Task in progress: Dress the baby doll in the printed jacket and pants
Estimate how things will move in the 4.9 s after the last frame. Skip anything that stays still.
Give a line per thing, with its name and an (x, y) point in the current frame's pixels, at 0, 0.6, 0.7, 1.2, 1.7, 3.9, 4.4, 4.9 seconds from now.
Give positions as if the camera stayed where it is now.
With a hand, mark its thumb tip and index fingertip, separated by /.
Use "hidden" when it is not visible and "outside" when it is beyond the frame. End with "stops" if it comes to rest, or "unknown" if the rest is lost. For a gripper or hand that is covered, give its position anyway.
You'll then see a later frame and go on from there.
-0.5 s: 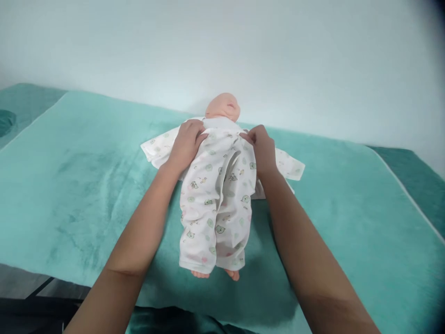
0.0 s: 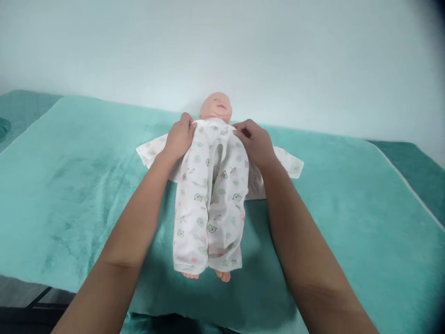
left hand: (194, 125)/(194, 126) (192, 134)/(198, 132) (192, 137)/(196, 133) (194, 158)/(195, 154) (202, 159)/(200, 152) unknown
right hand: (232, 132)/(238, 136) (235, 136)/(232, 129) (238, 143)/(234, 135) (240, 156)/(237, 154) (240, 161)/(238, 157) (228, 154)/(229, 150) (232, 153)/(234, 152) (241, 152)/(241, 147)

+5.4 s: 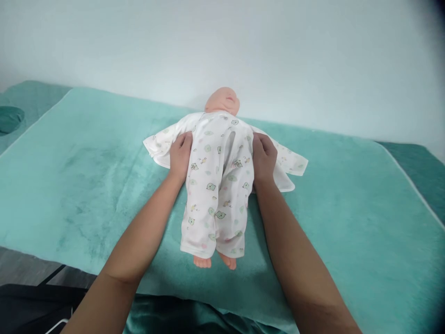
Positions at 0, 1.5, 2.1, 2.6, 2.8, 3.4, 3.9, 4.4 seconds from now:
white printed baby pants: (219, 183) (217, 226) (226, 244) (224, 234) (225, 230) (227, 234) (217, 201) (219, 196)
left hand: (191, 132)/(197, 138) (203, 259)/(203, 239) (189, 268)/(199, 264) (214, 265)/(220, 259) (211, 267)/(218, 270) (199, 275)/(205, 282) (181, 184)/(184, 172) (193, 182)/(200, 172)
right hand: (254, 136)/(246, 139) (233, 259)/(229, 252) (256, 281)/(256, 272) (241, 276)/(237, 272) (242, 276)/(238, 273) (249, 284)/(247, 290) (249, 194)/(242, 184) (233, 190)/(226, 181)

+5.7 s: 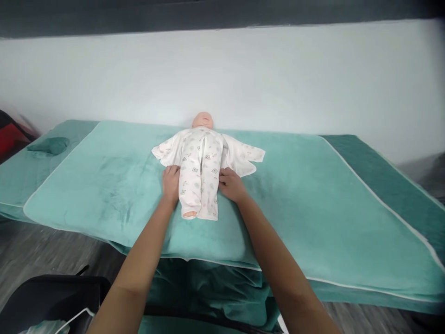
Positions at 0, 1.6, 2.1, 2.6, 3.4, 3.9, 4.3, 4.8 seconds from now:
white printed baby jacket: (203, 148) (198, 149) (191, 139) (202, 149) stops
white printed baby pants: (201, 176) (201, 191) stops
left hand: (182, 174)/(185, 177) (165, 162)/(163, 166) (183, 156)/(182, 160) (187, 132)/(189, 133) (200, 122)/(201, 124) (199, 122)/(202, 127) (199, 125)/(202, 126) (199, 126)/(201, 122)

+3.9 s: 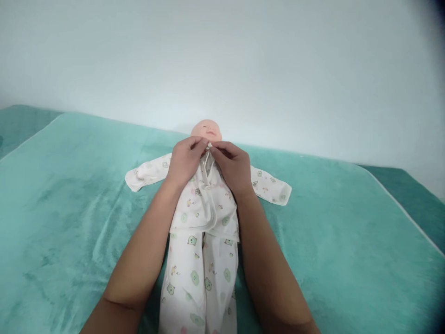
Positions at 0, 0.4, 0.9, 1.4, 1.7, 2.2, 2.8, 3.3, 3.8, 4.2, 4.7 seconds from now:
left hand: (207, 141)/(210, 149) (206, 145)/(210, 146) (206, 147)/(209, 139) (202, 148)/(205, 141) (201, 162)/(207, 164) (212, 160)/(211, 163) (213, 156)/(210, 155) (213, 157)/(211, 158) (213, 156)/(207, 151) (210, 154)/(210, 155) (209, 186)/(206, 195)
right hand: (212, 148)/(209, 148) (208, 154)/(202, 156) (209, 154)/(210, 158) (217, 146)/(218, 155) (207, 174)/(219, 177) (216, 157)/(218, 161) (217, 157)/(213, 159) (208, 168)/(214, 160) (210, 168)/(218, 160) (217, 158)/(224, 170) (219, 196)/(221, 198)

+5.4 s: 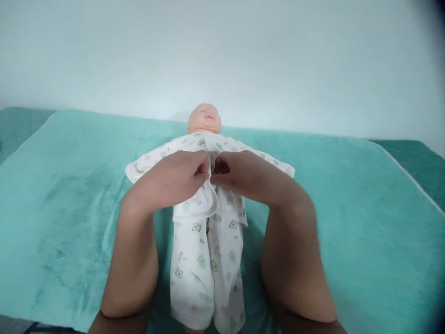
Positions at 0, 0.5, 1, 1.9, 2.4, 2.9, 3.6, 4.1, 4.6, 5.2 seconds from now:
white printed baby jacket: (209, 177) (207, 188) (206, 187) (204, 185) (205, 182) (206, 186) (206, 181) stops
left hand: (202, 177)/(203, 184) (201, 181)/(200, 182) (202, 182)/(203, 182) (206, 182)/(202, 180) (204, 185)/(201, 182) (200, 181)/(202, 171) (202, 153)/(203, 155) (205, 156)/(205, 160) (206, 155)/(206, 152) (197, 156)/(206, 150)
right hand: (213, 180)/(224, 183) (218, 182)/(226, 189) (227, 183)/(228, 182) (208, 200)/(207, 182) (205, 201)/(203, 185) (218, 178)/(218, 174) (216, 167)/(207, 158) (217, 167)/(208, 160) (217, 168)/(212, 158) (217, 167)/(216, 157)

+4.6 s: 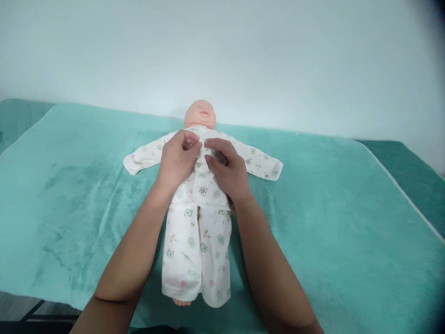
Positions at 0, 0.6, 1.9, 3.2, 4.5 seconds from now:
white printed baby pants: (197, 250) (197, 250) (197, 250) (197, 260) (197, 251)
left hand: (199, 145)/(199, 142) (191, 146)/(200, 141) (122, 159)/(127, 145) (178, 298)/(183, 271) (160, 303)/(167, 284)
right hand: (209, 158)/(204, 147) (209, 156)/(208, 147) (273, 171)/(276, 166) (232, 308)/(233, 308) (225, 284)/(228, 259)

